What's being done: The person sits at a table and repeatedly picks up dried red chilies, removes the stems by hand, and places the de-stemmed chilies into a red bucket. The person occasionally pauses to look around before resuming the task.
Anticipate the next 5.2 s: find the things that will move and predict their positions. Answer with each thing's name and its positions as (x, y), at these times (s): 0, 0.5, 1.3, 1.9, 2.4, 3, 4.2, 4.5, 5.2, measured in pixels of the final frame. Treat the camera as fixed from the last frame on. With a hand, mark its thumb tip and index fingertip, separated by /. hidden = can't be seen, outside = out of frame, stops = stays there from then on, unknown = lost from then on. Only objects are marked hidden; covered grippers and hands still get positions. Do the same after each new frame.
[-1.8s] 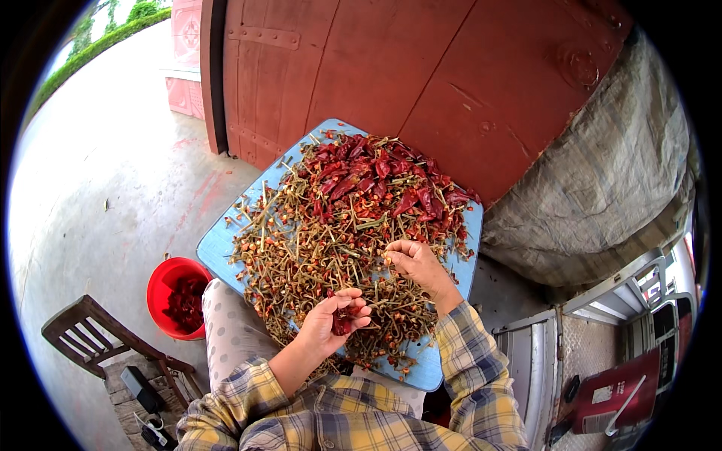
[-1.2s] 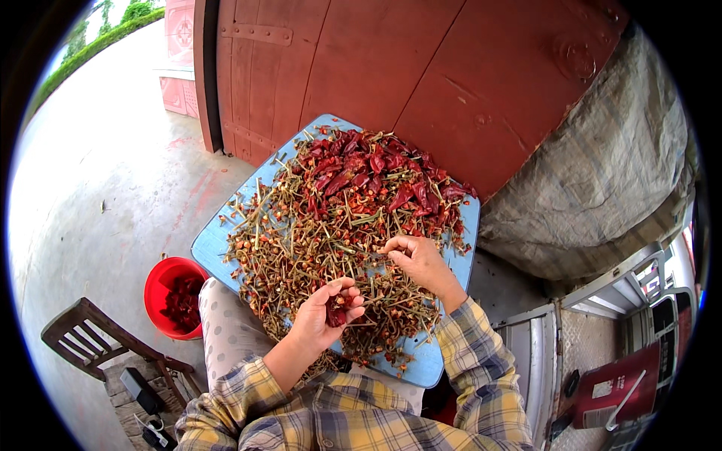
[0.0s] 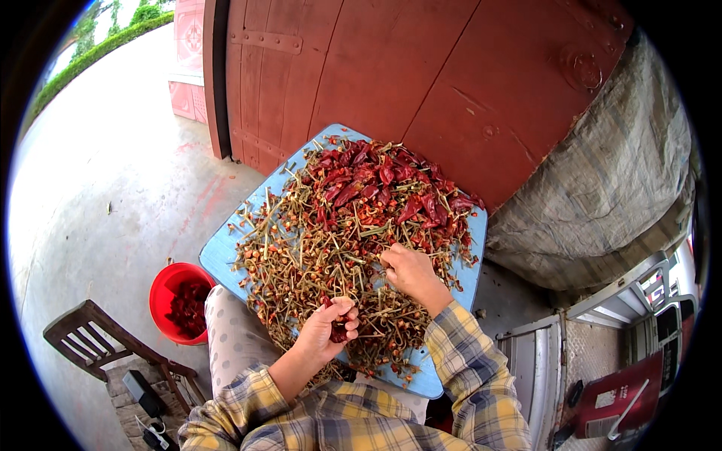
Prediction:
handful of dried red chili pieces: (338, 329) (338, 325) (324, 314) (309, 304) (312, 314) (317, 317) (320, 318) stops
left hand: (346, 304)/(343, 306) (345, 298)/(339, 305) (323, 288)/(333, 286) (307, 275)/(313, 277) (311, 286)/(315, 289) (315, 289)/(319, 294) (319, 288)/(325, 295) (320, 291)/(327, 297) (324, 291)/(329, 299)
right hand: (390, 271)/(387, 268) (379, 263)/(371, 255) (379, 262)/(381, 259) (357, 265)/(355, 260) (367, 269)/(364, 265) (373, 273)/(353, 266) (357, 283)/(353, 277) (357, 267)/(354, 262) (354, 264)/(348, 259)

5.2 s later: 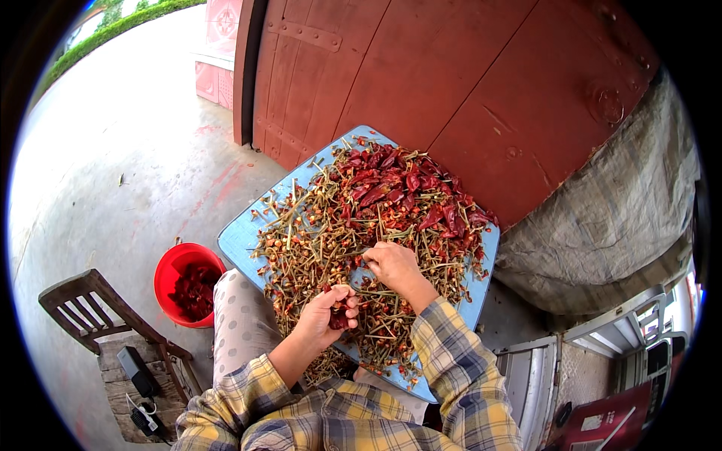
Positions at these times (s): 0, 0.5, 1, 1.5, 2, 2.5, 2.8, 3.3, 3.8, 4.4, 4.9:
handful of dried red chili pieces: (338, 317) (340, 317) (342, 316) (344, 314) (342, 317) (341, 314) (342, 311) (350, 311) (356, 312) stops
small red chili scrap: hidden hidden (362, 259) (354, 295) hidden hidden hidden hidden hidden hidden hidden
short chili piece with stem: hidden hidden hidden hidden (362, 254) (367, 259) (363, 275) (361, 280) (360, 280) (359, 277) (364, 275)
left hand: (342, 288)/(346, 296) (343, 288)/(347, 296) (346, 289)/(350, 296) (342, 286)/(352, 292) (346, 289)/(350, 296) (346, 285)/(346, 293) (349, 279)/(347, 290) (356, 281)/(357, 289) stops
right hand: (371, 265)/(365, 259) (374, 265)/(375, 263) (369, 267)/(373, 264) (364, 291)/(362, 288) (371, 260)/(368, 250) (376, 264)/(381, 269) (373, 278)/(378, 282) (368, 285)/(379, 290) (371, 284)/(383, 291) (367, 282)/(371, 296) (370, 283)/(380, 291)

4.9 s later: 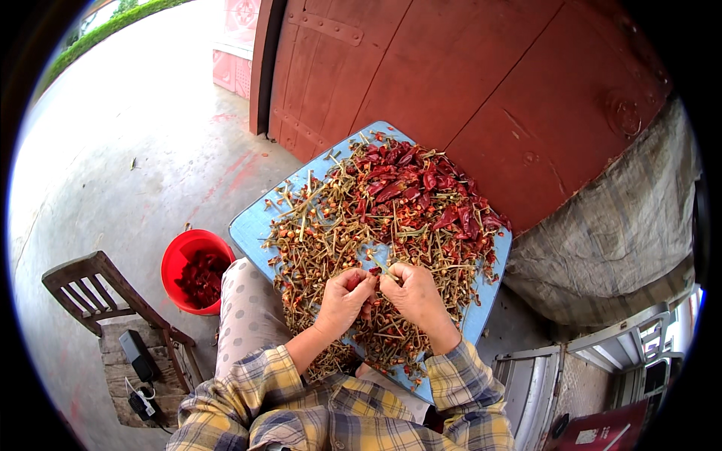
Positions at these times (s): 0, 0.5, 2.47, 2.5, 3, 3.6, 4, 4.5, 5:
handful of dried red chili pieces: (365, 307) (359, 310) (360, 286) (360, 286) (363, 286) (362, 287) (362, 286) (359, 288) (362, 305)
short chili piece with stem: (376, 272) (374, 278) (374, 287) (374, 287) (376, 287) stops
left hand: (371, 278)/(371, 287) (369, 279)/(370, 292) (380, 291)/(372, 296) (380, 292)/(371, 297) (384, 296)/(369, 300) (384, 290)/(371, 299) stops

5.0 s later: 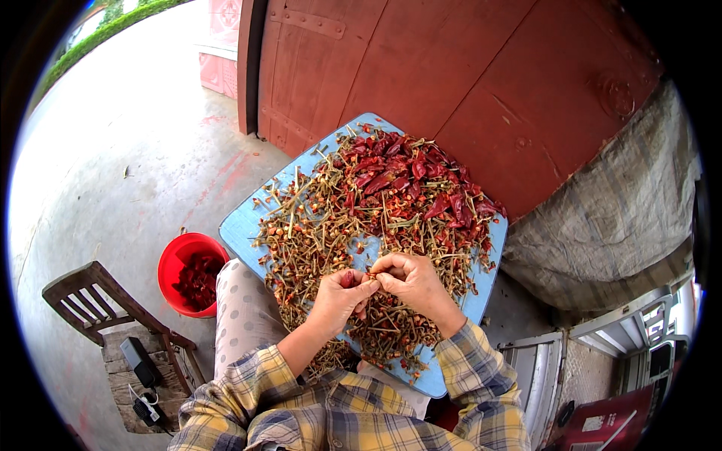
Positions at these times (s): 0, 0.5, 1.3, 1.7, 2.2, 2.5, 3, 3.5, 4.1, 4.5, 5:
handful of dried red chili pieces: (355, 300) (355, 305) (352, 303) (348, 296) (344, 294) (363, 295) (355, 283) (342, 273) (336, 273) stops
left hand: (373, 283)/(366, 286) (367, 282)/(364, 286) (364, 275)/(363, 282) (357, 266)/(358, 275) (353, 264)/(357, 271) (382, 300)/(381, 304) (378, 290)/(374, 286) (364, 273)/(360, 277) (357, 267)/(352, 275) (353, 264)/(346, 274) (350, 263)/(344, 275)
right hand: (381, 277)/(375, 276) (377, 281)/(373, 277) (376, 275)/(374, 273) (395, 263)/(394, 258) (398, 256)/(398, 252) (409, 252)/(408, 245) (388, 260)/(383, 255) (375, 276)/(374, 286) (364, 287)/(360, 286) stops

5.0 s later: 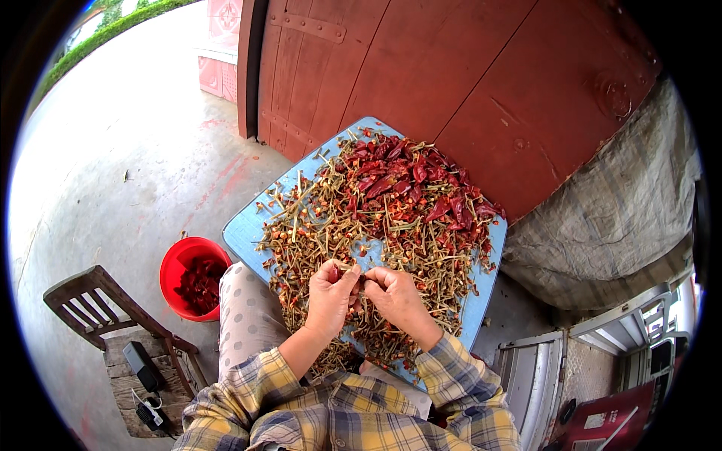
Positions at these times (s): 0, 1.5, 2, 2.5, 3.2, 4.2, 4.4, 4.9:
handful of dried red chili pieces: (337, 276) (335, 292) (340, 297) (344, 302) (338, 292) (341, 299) (341, 299) (346, 292)
left hand: (354, 266)/(347, 277) (338, 263)/(342, 256) (344, 267)/(352, 267) (346, 272)/(358, 272) (335, 267)/(346, 268) (342, 273)/(350, 275) (341, 274)/(349, 276) (346, 266)/(351, 271)
right hand: (367, 286)/(364, 288) (413, 243)/(410, 245) (377, 276)/(376, 269) (381, 268)/(384, 267) (376, 262)/(365, 253) (362, 278)/(361, 271) (366, 269)/(367, 265) (419, 225)/(424, 213)

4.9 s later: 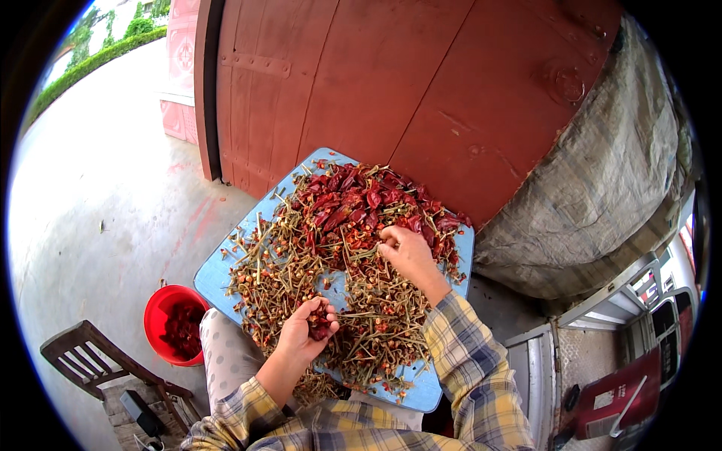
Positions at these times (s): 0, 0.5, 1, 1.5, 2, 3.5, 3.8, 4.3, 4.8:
broad dried red chili: (414, 224) (412, 228) (337, 301) (330, 316) (329, 322) (316, 316) stops
long dried red chili: (397, 232) (397, 232) (397, 232) (396, 230) (405, 257) (338, 317) (334, 322) (333, 324) (333, 328)
left hand: (314, 300)/(321, 304) (322, 300)/(329, 302) (320, 298)/(325, 298) (322, 307)/(322, 306) (323, 313)/(323, 310) (325, 313)/(325, 312) (319, 315)/(323, 314) stops
right hand: (380, 250)/(385, 237) (405, 238)/(417, 221) (340, 306)/(330, 283) (399, 246)/(391, 236) (400, 256)/(397, 249) (359, 273)/(356, 262) (372, 268)/(371, 271) (369, 251)/(367, 240) (391, 239)/(388, 239)

